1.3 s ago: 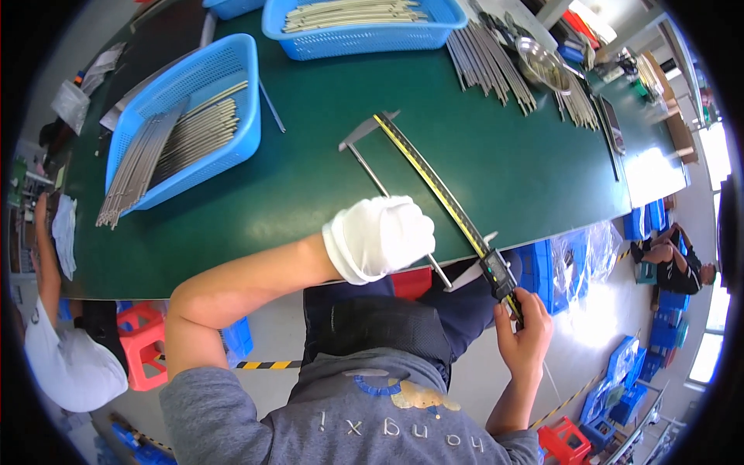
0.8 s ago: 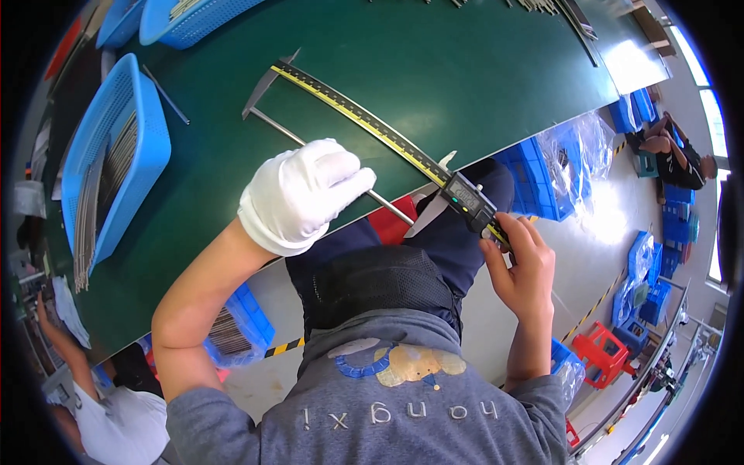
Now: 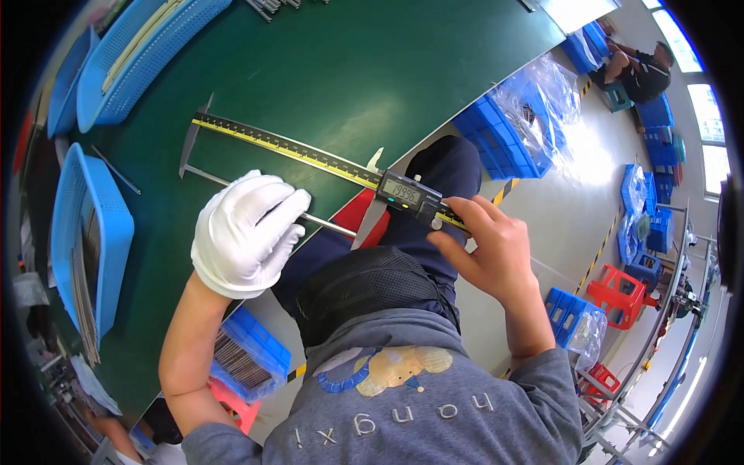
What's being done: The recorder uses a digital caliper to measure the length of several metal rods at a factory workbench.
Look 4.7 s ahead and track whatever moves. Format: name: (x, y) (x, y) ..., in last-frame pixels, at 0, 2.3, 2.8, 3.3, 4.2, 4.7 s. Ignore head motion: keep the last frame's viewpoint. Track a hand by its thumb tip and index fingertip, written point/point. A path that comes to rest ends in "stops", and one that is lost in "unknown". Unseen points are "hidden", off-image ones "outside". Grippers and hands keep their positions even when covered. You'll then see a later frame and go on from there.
digital caliper: (320, 160) (307, 165) (329, 138) (337, 133) (327, 141) (323, 150)
metal rod: hidden hidden (287, 185) (285, 181) (270, 190) (272, 196)
left hand: (290, 228)/(303, 200) (107, 189)/(111, 163) (305, 219)/(315, 199) (305, 215)/(312, 194) (273, 220)/(292, 196) (267, 223)/(289, 200)
right hand: (431, 236)/(447, 204) (402, 217)/(415, 196) (446, 214)/(456, 190) (452, 212)/(464, 188) (449, 220)/(458, 190) (447, 231)/(458, 204)

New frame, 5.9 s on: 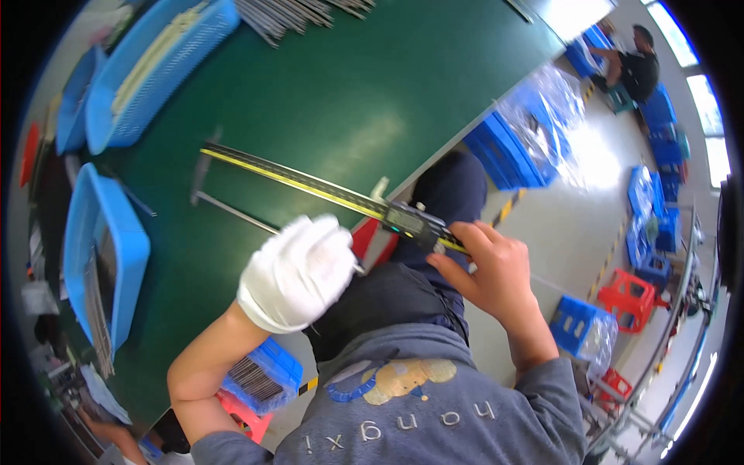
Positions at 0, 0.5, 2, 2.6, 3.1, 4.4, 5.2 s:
digital caliper: (329, 193) (340, 170) (341, 163) (343, 165) (335, 173) (339, 176) (333, 192)
metal rod: hidden hidden (297, 221) (295, 218) (286, 222) (288, 225) (285, 232)
left hand: (331, 270)/(343, 258) (199, 20)/(200, 24) (328, 252)/(327, 242) (320, 253)/(331, 234) (289, 247)/(311, 229) (277, 249)/(306, 226) (296, 257)/(308, 234)
right hand: (430, 262)/(451, 234) (451, 244)/(467, 226) (460, 235)/(472, 214) (462, 241)/(473, 218) (457, 252)/(463, 224) (461, 257)/(470, 230) (441, 266)/(460, 246)

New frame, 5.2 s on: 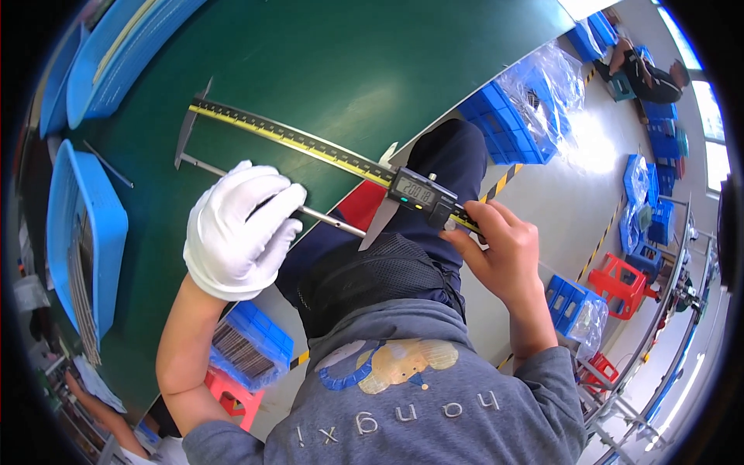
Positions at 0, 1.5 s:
digital caliper: (325, 152) (326, 112)
metal rod: (273, 195) outside
left hand: (286, 223)/(299, 197) outside
right hand: (443, 234)/(464, 212) (401, 152)/(414, 89)

